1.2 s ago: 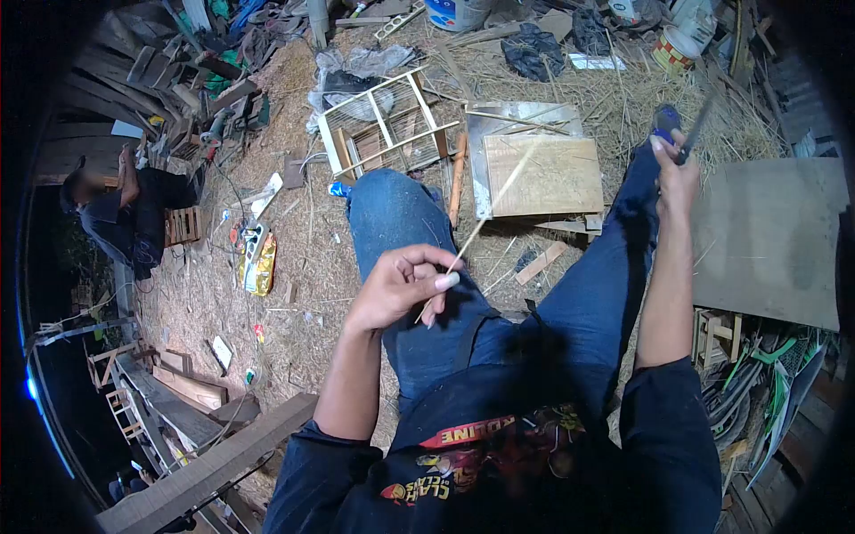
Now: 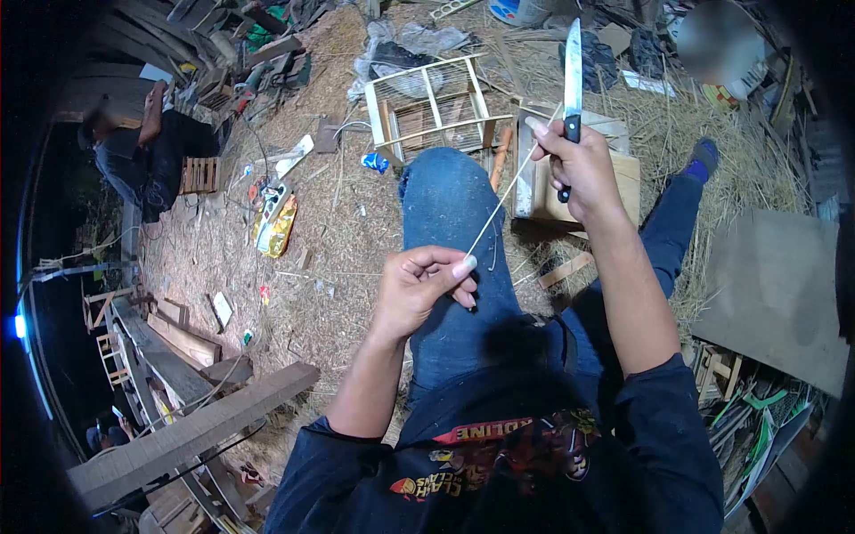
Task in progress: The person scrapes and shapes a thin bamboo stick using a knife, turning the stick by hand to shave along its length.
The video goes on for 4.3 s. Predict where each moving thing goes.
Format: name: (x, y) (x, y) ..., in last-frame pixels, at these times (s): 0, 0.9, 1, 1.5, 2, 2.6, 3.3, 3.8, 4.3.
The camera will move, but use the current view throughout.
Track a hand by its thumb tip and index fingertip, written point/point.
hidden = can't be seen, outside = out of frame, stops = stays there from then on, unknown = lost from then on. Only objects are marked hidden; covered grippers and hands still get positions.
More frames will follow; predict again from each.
thin bamboo stick: (504, 199) (483, 203) (483, 200) (461, 184) (464, 188) (470, 185) (469, 179) stops
black-handled knife: (572, 109) (534, 118) (529, 116) (484, 211) (479, 221) (484, 213) (491, 195) (486, 184) (485, 156)
left hand: (465, 268)/(471, 261) (460, 238)/(469, 244) (462, 236)/(473, 243) (453, 224)/(461, 231) (458, 228)/(463, 234) (469, 224)/(474, 233) unknown
right hand: (539, 128)/(544, 138) (511, 144)/(511, 158) (504, 142)/(503, 156) (501, 217)/(504, 206) (497, 230)/(517, 231) (503, 222)/(522, 224) (509, 202)/(526, 203) (505, 186)/(520, 189) (505, 160)/(519, 164)

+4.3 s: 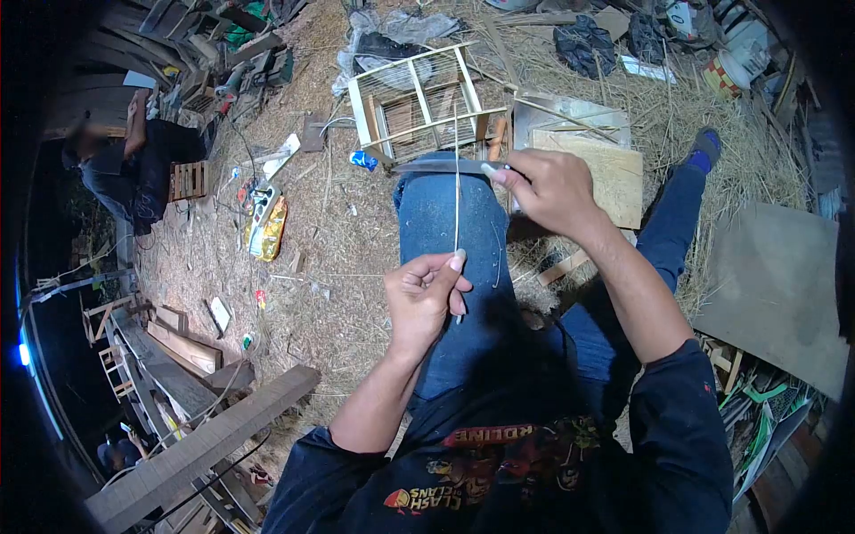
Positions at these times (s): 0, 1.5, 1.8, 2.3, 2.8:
black-handled knife: (478, 168) (481, 245) (482, 242) (476, 241) (470, 247)
right hand: (501, 174)/(516, 175) (503, 251)/(524, 252) (499, 256)/(520, 254) (493, 249)/(516, 247) (487, 257)/(509, 255)

